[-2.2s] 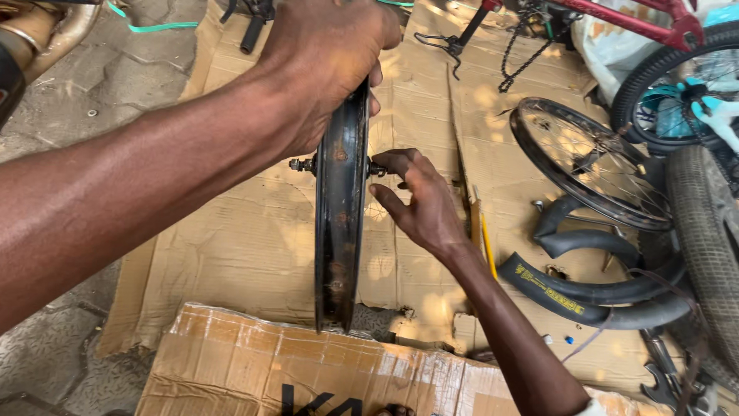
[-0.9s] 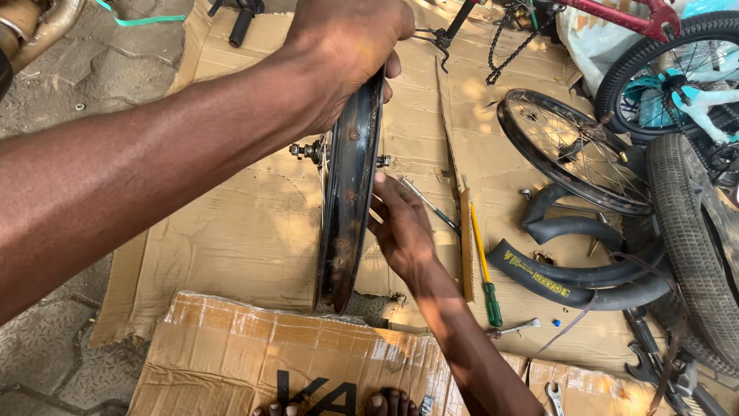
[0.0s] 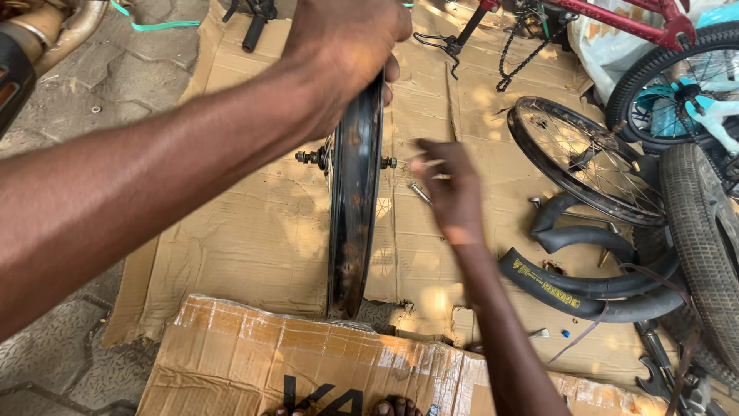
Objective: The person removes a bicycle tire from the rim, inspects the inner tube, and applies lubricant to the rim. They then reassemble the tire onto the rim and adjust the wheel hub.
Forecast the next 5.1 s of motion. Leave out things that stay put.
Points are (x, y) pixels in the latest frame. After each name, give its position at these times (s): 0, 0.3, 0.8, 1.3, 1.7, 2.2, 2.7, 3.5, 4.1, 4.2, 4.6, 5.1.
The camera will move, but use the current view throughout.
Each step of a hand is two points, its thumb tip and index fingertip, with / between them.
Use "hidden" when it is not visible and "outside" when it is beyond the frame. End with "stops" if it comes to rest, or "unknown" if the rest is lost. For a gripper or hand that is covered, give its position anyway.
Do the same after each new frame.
black spoked bicycle wheel rim: (353, 162) (359, 164) (361, 171) (351, 162) (359, 162) (358, 157) (364, 164) (345, 160) (361, 163) (363, 163) (360, 159) (352, 132)
left hand: (400, 31)/(391, 41) (401, 42)/(395, 42) (421, 63)/(407, 70) (414, 42)/(401, 46) (421, 39)/(408, 44) (419, 37)/(406, 43) (424, 43)/(414, 53) (402, 32)/(390, 46) (398, 32)/(397, 43) (401, 31)/(395, 44) (398, 21)/(393, 23) outside
right hand: (419, 168)/(422, 144) (389, 164)/(392, 158) (403, 202)/(402, 206) (405, 215)/(401, 208) (389, 176)/(389, 180) (497, 131)/(499, 133) (393, 171)/(394, 160) (597, 142)/(594, 136) (385, 170)/(388, 162) (388, 174)/(390, 170) (435, 168)/(435, 170) (474, 248)/(470, 248)

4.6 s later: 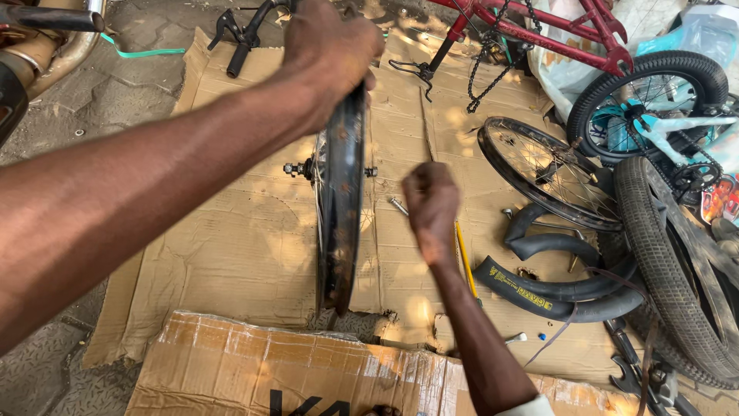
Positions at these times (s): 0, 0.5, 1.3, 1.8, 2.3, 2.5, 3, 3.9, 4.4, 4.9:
black spoked bicycle wheel rim: (339, 171) (332, 147) (323, 138) (322, 168) (331, 177) (332, 176) (330, 174) (316, 178) (320, 177) (332, 176)
left hand: (367, 47)/(363, 49) (324, 15)/(315, 26) (324, 24)/(315, 41) (375, 29)/(362, 46) (402, 63)/(386, 74) (403, 61)/(387, 70) (397, 56)/(384, 64) (295, 160)/(281, 186) (291, 182)/(284, 177) (281, 171)/(280, 183)
right hand: (414, 178)/(414, 180) (456, 253)/(452, 254) (291, 287)/(282, 244) (399, 249)/(397, 235) (371, 189)/(370, 185) (367, 212)/(373, 192) (369, 203)/(380, 181) (372, 188)/(373, 183) (380, 185)/(377, 199) (391, 174)/(383, 206)

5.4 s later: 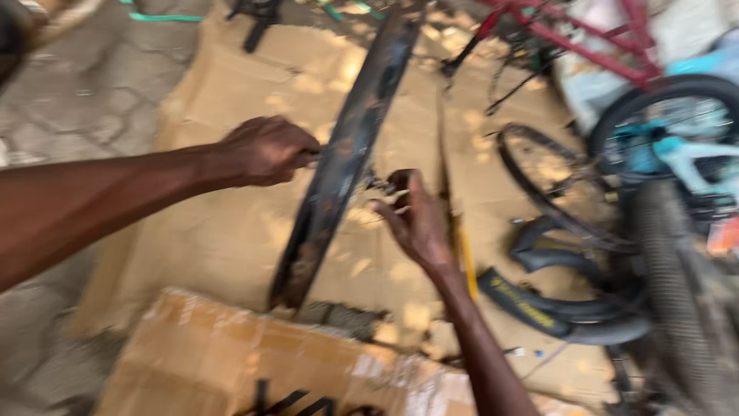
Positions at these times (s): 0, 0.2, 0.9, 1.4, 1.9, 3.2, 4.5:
black spoked bicycle wheel rim: (344, 165) (347, 163) (348, 164) (347, 164) (351, 164) (360, 170) (364, 139)
left hand: (315, 161)/(318, 154) (318, 160)/(323, 157) (313, 158)/(304, 167) (329, 164)/(302, 169) (317, 161)/(302, 170) (316, 165)/(310, 167) (403, 58)/(404, 29)
right hand: (379, 192)/(389, 190) (393, 182)/(391, 197) (389, 193)/(388, 196) (394, 182)/(390, 188) (395, 185)/(386, 191) (380, 188)/(389, 176) (491, 142)/(532, 118)

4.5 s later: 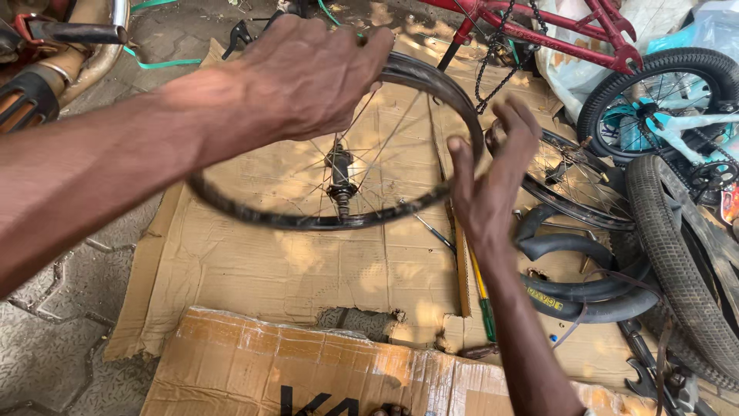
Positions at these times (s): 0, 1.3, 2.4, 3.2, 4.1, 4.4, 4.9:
black spoked bicycle wheel rim: (337, 150) (322, 174) (322, 174) (314, 169) (324, 175) (336, 180) (393, 161)
left hand: (362, 75)/(361, 50) (300, 159)/(300, 164) (298, 171)/(289, 177) (296, 159)/(288, 172) (310, 175)/(296, 173) (305, 173)/(291, 174) (311, 157)/(315, 110)
right hand: (455, 141)/(488, 115) (361, 195)/(367, 193) (365, 194)/(371, 202) (353, 208)/(371, 193) (367, 188)/(373, 195) (355, 194)/(366, 191) (440, 175)/(427, 171)

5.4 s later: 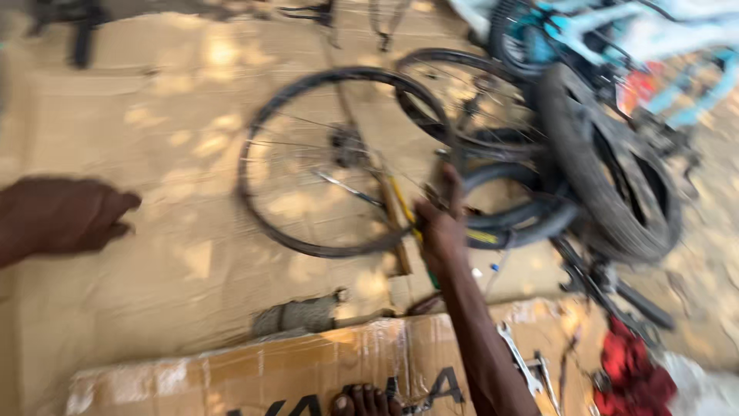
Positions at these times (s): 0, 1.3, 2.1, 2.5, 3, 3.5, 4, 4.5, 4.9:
black spoked bicycle wheel rim: (346, 159) (346, 129) (346, 129) (346, 129) (249, 100) (322, 101) (322, 86) (338, 98) (326, 114)
red cloth rag: (633, 372) (555, 253) (452, 291) (392, 309) stops
plastic oil bottle with yellow cap: hidden hidden hidden hidden hidden hidden (486, 212) (590, 68) (547, 59)
left hand: (124, 228)/(124, 205) (412, 248)/(410, 210) (466, 257)/(460, 226) (343, 163)/(311, 130) (325, 106)/(296, 101) outside (350, 166)/(305, 94) (377, 179)/(326, 116) (385, 131)/(316, 61)
right hand: (418, 203)/(444, 167) (565, 272)/(539, 252) (605, 353)/(622, 348) (468, 319)/(462, 301) (429, 295)/(419, 265) (477, 260)/(474, 229) (483, 227)/(487, 190) (619, 91)/(556, 79) (606, 82)/(543, 61)

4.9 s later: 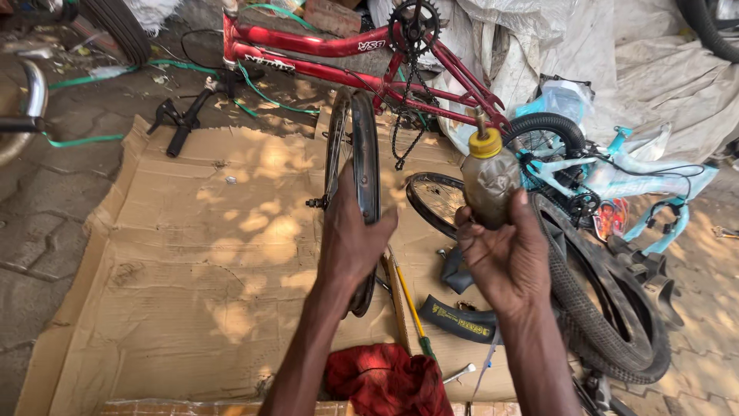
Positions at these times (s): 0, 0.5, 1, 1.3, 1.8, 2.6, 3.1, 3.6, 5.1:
black spoked bicycle wheel rim: (350, 202) (363, 198) (359, 188) (364, 176) (365, 202) (356, 214) (357, 210) (356, 208) (376, 212)
plastic oil bottle with yellow cap: (491, 179) (487, 187) (488, 188) (494, 198) (478, 202) (497, 147) (463, 107) (462, 101) (494, 167)
left hand: (389, 217)/(348, 169) (401, 219)/(366, 177) (402, 211)/(374, 209) (376, 248)/(345, 214) (358, 242)/(339, 220) (382, 252)/(365, 222) (385, 241)/(365, 213) (385, 240)/(362, 210) (399, 259)/(385, 218)
right hand: (523, 194)/(491, 180) (528, 198)/(483, 185) (524, 195)/(495, 188) (520, 202)/(493, 195) (513, 208)/(487, 196) (485, 153)/(519, 127) (443, 118)/(490, 71) (440, 115)/(492, 68) (510, 158)/(490, 156)

